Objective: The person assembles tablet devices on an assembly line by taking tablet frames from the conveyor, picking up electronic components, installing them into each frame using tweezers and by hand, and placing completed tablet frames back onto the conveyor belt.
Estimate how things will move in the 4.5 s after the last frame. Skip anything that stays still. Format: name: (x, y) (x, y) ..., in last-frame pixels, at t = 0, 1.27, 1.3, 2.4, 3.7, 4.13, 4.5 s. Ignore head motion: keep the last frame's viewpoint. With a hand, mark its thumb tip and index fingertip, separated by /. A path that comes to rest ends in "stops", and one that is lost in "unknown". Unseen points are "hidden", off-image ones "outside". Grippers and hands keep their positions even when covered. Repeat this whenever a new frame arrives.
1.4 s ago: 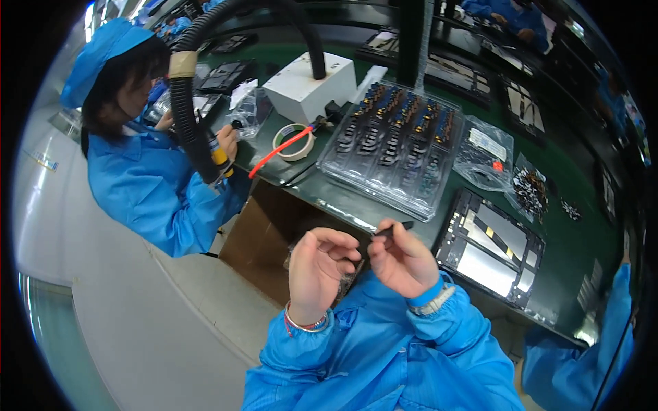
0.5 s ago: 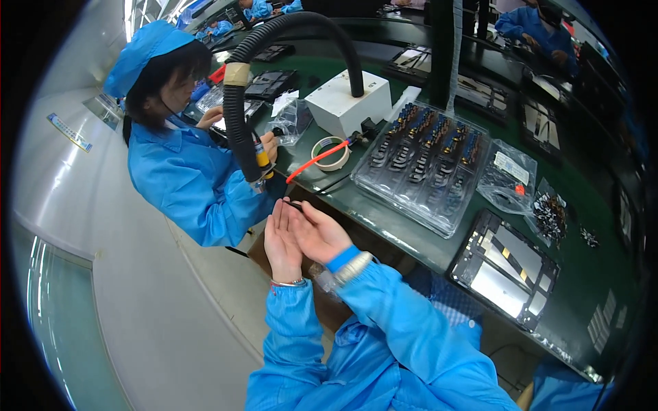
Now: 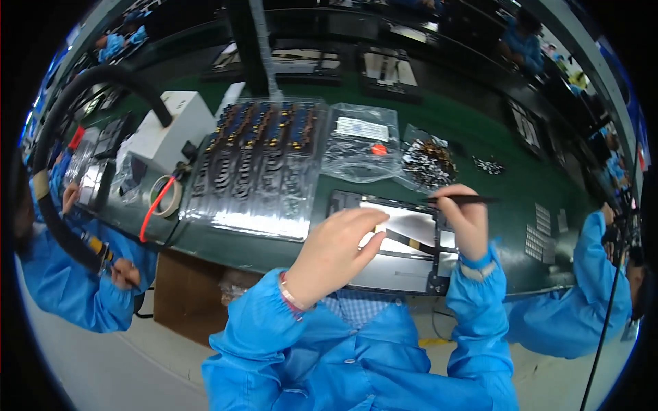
black tweezers: (465, 199) (492, 226) (502, 237) (444, 317) (386, 336) (368, 333) (363, 315)
small circuit board with black flex cable: hidden hidden hidden hidden (375, 262) (315, 287) (311, 284)
left hand: (379, 236)/(380, 217) (327, 314)/(334, 308) (341, 306)/(350, 294) (271, 113)/(278, 102) (350, 288)/(361, 273) (238, 266)/(240, 259) (208, 299)/(202, 295)
right hand: (440, 203)/(435, 199) (451, 222)/(450, 213) (466, 235)/(466, 225) (415, 298)/(403, 291) (364, 295)/(367, 278) (341, 311)/(333, 294) (330, 307)/(320, 296)

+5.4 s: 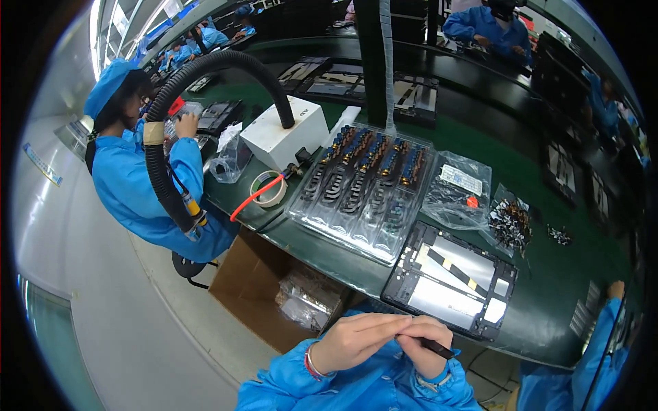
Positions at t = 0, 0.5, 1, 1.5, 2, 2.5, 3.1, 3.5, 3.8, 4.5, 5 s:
black tweezers: (434, 347) (426, 365) (437, 371) (459, 374) (493, 362) (473, 275) (500, 281) (521, 286) (517, 279) (486, 299) (486, 286)
small circuit board with black flex cable: (394, 316) (399, 322) (398, 345) (426, 345) (466, 329) (471, 248) (484, 258) stops
left hand: (392, 336)/(405, 318) (391, 324)/(392, 313) (372, 306)/(376, 301) (375, 190)/(374, 187) (379, 198)/(391, 189) (458, 257)/(479, 211) (456, 261)/(485, 225) (449, 264)/(472, 245) (451, 265)/(467, 254) (453, 276)/(459, 270) (418, 346)/(434, 344)
right hand: (392, 341)/(395, 331) (396, 336)/(400, 328) (400, 347)/(403, 339) (428, 346)/(433, 340) (471, 330)/(476, 323) (478, 259)/(479, 251) (494, 262)/(497, 251) (512, 278)/(517, 269) (509, 274)/(514, 266) (501, 286)/(501, 268) (497, 279)/(491, 255)

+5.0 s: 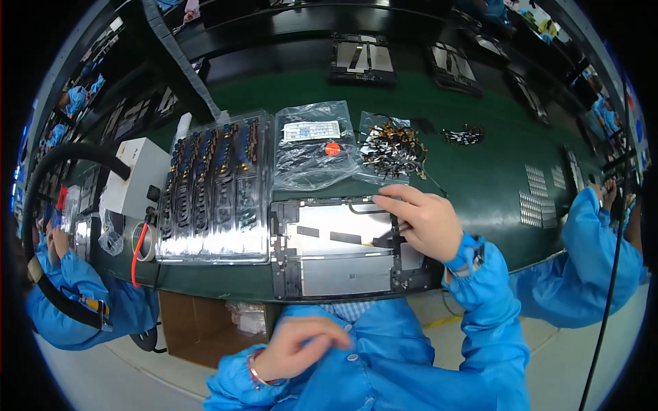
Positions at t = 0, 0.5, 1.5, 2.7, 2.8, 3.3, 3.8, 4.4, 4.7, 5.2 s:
black tweezers: (391, 235) (372, 242) (469, 210) hidden hidden hidden hidden hidden hidden (491, 192)
black and silver tablet frame: (347, 249) (348, 276) (396, 258) (390, 181) (354, 96) (208, 79) (188, 89) stops
black and silver tablet frame: (362, 60) (362, 60) (362, 60) (362, 60) (362, 60) (362, 60) (362, 60) (362, 60) (286, 38) (366, 64)
left hand: (335, 337)/(354, 326) (350, 315)/(354, 297) (429, 317)/(430, 290) (305, 302)/(296, 285) (289, 292)/(286, 278) (286, 283)/(287, 272) (279, 278)/(282, 266) (264, 87)/(269, 97) (278, 73)/(279, 78) (269, 111)/(294, 110)
right hand: (402, 221)/(379, 200) (381, 238)/(360, 228) (445, 193)/(425, 161) (481, 229)/(482, 194) (448, 145)/(454, 119) (231, 63)/(245, 56) (243, 49)/(247, 55) (409, 207)/(403, 202) (407, 208)/(402, 206) (483, 182)/(465, 170)

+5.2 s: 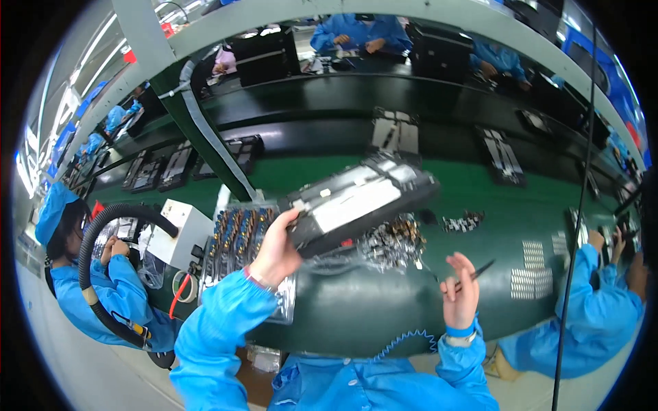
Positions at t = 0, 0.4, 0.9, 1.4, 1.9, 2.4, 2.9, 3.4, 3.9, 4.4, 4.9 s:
black tweezers: (473, 275) (485, 347) (439, 329) (397, 291) (351, 249) (350, 252) (354, 255) (351, 257) (260, 304) (195, 332) hidden
black and silver tablet frame: (358, 203) (392, 343) (366, 316) (352, 319) stops
left hand: (295, 210)/(314, 208) (325, 345)/(336, 326) (323, 359)/(308, 333) (334, 329)/(325, 302) (348, 294)/(333, 273) (347, 298)/(334, 275) (345, 300)/(333, 275) unknown
right hand: (466, 268)/(453, 257) (466, 356)/(457, 334) (424, 335)/(426, 321) (390, 305)/(387, 305) (341, 258)/(341, 248) (337, 258)/(341, 249) (340, 263)/(341, 255) (338, 264)/(339, 256) (454, 363)/(458, 355) (178, 333)/(180, 338) (239, 383)/(231, 382)

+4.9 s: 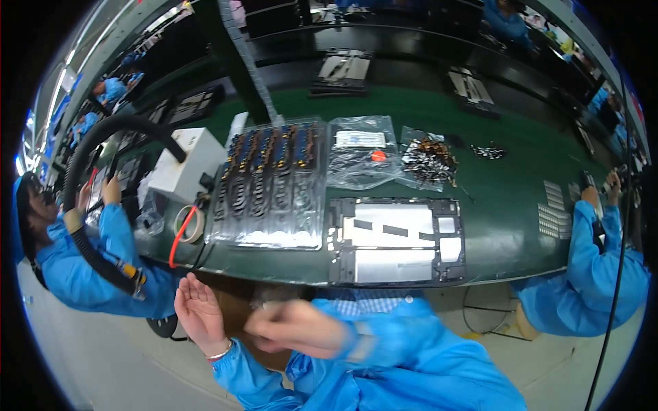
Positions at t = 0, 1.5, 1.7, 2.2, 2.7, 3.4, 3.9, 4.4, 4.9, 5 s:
black tweezers: hidden (432, 195) (436, 195) (432, 192) (428, 191) (495, 303) (481, 316) (409, 255) (406, 290) (394, 297)
small circuit board with black flex cable: hidden hidden hidden hidden hidden hidden hidden (368, 254) (389, 241) (386, 248)
left hand: (176, 293)/(179, 279) (388, 225)/(389, 192) (389, 224)/(390, 192) (347, 258)/(346, 220) (284, 291)/(285, 264) (268, 138)/(268, 130) (281, 132)/(278, 126) (349, 285)/(361, 280) (367, 267)/(376, 252) (361, 272)/(371, 256)
right hand: (261, 328)/(249, 329) (414, 202)/(413, 193) (415, 203)/(414, 194) (415, 201)/(412, 194) (413, 199)/(411, 193) (475, 301)/(474, 298) (454, 308)/(451, 299) (373, 263)/(355, 257) (376, 273)/(376, 259) (372, 276)/(374, 263)

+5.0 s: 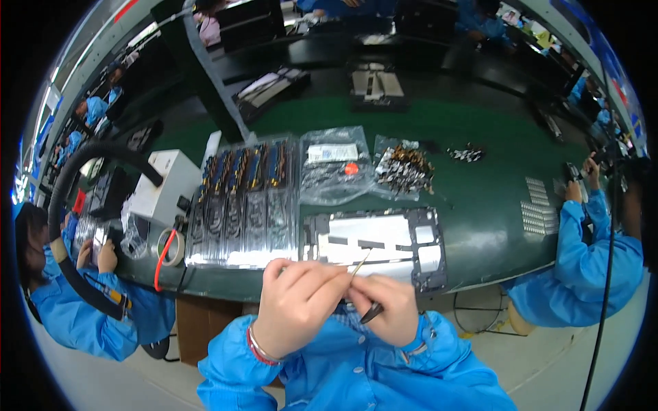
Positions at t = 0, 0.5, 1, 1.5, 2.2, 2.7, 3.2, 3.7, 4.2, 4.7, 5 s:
black tweezers: (372, 312) (369, 325) (369, 330) (389, 319) (395, 334) (415, 337) (474, 273) (382, 245) (379, 253) (444, 206) (425, 185)
small circuit board with black flex cable: (360, 264) (329, 304) (331, 315) (349, 300) (343, 316) (358, 324) (429, 248) (372, 216) (377, 213) (395, 216) (395, 216)
left hand: (336, 290)/(343, 274) (209, 322)/(209, 317) (304, 311)/(284, 286) (336, 319)/(343, 300) (292, 289)/(295, 283) (248, 210)/(247, 205) (329, 231)/(340, 216) (345, 211)/(354, 195) (357, 220)/(372, 204) (369, 229)/(383, 212) (357, 230)/(376, 210)
right hand: (348, 293)/(349, 280) (340, 327)/(331, 311) (341, 331)/(329, 319) (345, 323)/(343, 307) (349, 323)/(348, 310) (366, 327)/(367, 317) (433, 254)/(431, 247) (390, 227)/(383, 217) (389, 234)/(380, 217) (438, 202)/(432, 191) (415, 195)/(416, 190)

